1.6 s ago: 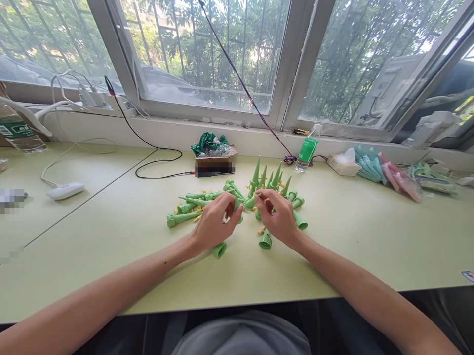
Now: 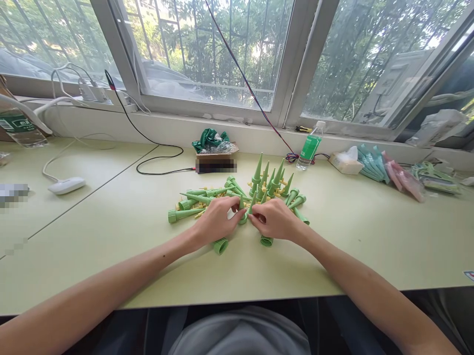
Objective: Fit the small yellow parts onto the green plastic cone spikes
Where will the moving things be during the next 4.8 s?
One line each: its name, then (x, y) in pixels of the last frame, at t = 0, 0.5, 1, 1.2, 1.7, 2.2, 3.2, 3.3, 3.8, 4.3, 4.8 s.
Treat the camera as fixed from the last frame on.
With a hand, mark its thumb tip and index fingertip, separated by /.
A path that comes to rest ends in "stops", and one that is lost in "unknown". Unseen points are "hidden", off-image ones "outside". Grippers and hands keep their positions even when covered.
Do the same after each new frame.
green plastic cone spike: (242, 209) (240, 203) (240, 202) (238, 202) (236, 200) stops
small yellow plastic part: hidden hidden hidden hidden hidden (246, 217) (248, 201) stops
left hand: (244, 209)/(238, 215) (243, 203)/(239, 207) (242, 202)/(240, 204) (241, 201)/(240, 203) (240, 199)/(236, 201) (242, 197)/(232, 202) (241, 197)/(241, 192) (241, 198)/(241, 192) (244, 198)/(238, 201) stops
right hand: (252, 216)/(262, 224) (251, 224)/(264, 230) (246, 217)/(263, 230) (245, 220)/(263, 230) (249, 228)/(249, 229) (248, 223)/(247, 227) (252, 203)/(250, 206) (252, 202)/(251, 206) (252, 203)/(249, 206) stops

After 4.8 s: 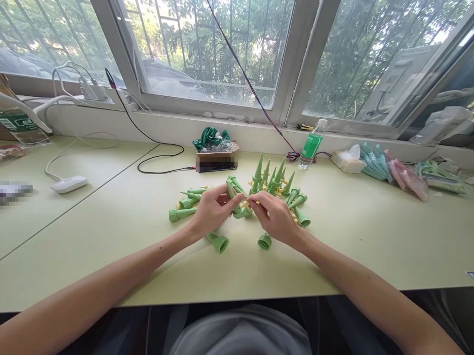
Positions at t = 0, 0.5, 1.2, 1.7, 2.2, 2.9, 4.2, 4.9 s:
left hand: (246, 197)/(237, 202) (245, 196)/(235, 202) (242, 194)/(233, 201) (241, 193)/(232, 200) (243, 196)/(234, 202) (242, 205)/(242, 211) stops
right hand: (253, 203)/(247, 205) (252, 205)/(246, 206) (251, 206)/(245, 208) (248, 208)/(243, 207) (249, 208)/(244, 209) (248, 206)/(247, 209) (248, 203)/(255, 216) (247, 207)/(254, 216)

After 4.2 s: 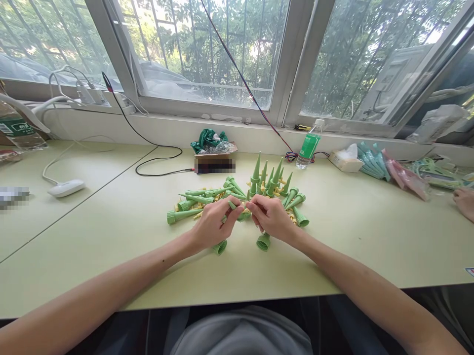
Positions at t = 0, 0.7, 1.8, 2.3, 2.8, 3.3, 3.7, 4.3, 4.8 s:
right hand: (247, 204)/(253, 217) (245, 208)/(252, 217) (248, 206)/(261, 218) (247, 206)/(254, 217) (245, 210)/(242, 206) (246, 211)/(247, 217) (247, 210)/(252, 221) (242, 216)/(240, 208) (243, 216)/(242, 213)

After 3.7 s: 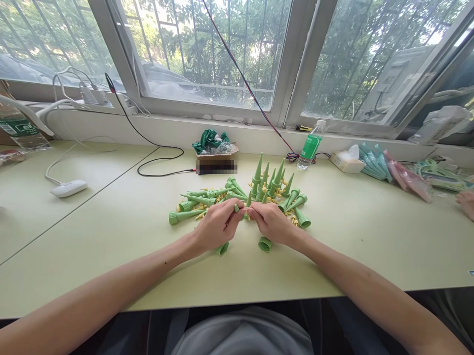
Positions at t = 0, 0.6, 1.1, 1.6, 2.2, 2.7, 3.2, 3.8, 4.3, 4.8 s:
right hand: (249, 210)/(254, 222) (244, 216)/(242, 209) (245, 217)/(244, 213) (243, 217)/(247, 216) (247, 212)/(257, 221) (248, 211)/(256, 221) (247, 208)/(249, 214) (248, 212)/(246, 215) (248, 211)/(254, 221) (249, 210)/(252, 221)

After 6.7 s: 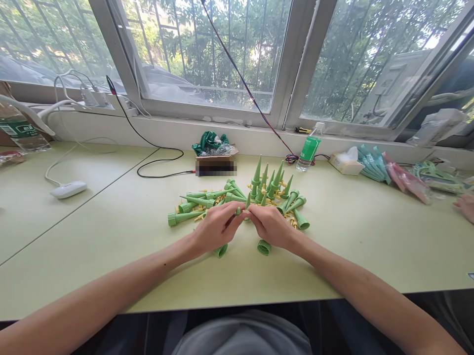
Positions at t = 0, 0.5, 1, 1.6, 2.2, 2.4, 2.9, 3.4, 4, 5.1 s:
green plastic cone spike: (238, 211) (238, 211) (243, 221) (236, 209) (241, 219) (243, 222) (234, 205) (235, 206) (240, 214) (241, 212)
right hand: (248, 214)/(256, 224) (247, 212)/(246, 217) (250, 209)/(253, 219) (247, 212)/(243, 210) (249, 211)/(248, 220) (250, 211)/(251, 221) (244, 216)/(242, 210) (244, 217)/(241, 213) (249, 213)/(254, 223) (250, 208)/(256, 219)

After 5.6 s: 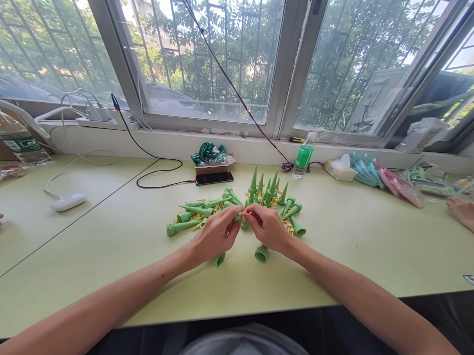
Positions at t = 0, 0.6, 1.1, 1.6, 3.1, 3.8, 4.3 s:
left hand: (238, 221)/(247, 214) (238, 220)/(242, 210) (238, 220)/(242, 212) (238, 221)/(245, 216) (239, 215)/(238, 210) (242, 222)/(246, 219) (240, 209)/(239, 212)
right hand: (245, 215)/(246, 219) (245, 219)/(240, 215) (246, 219)/(244, 222) (245, 220)/(248, 227) (244, 223)/(243, 222) (247, 219)/(254, 231) (244, 223)/(240, 216)

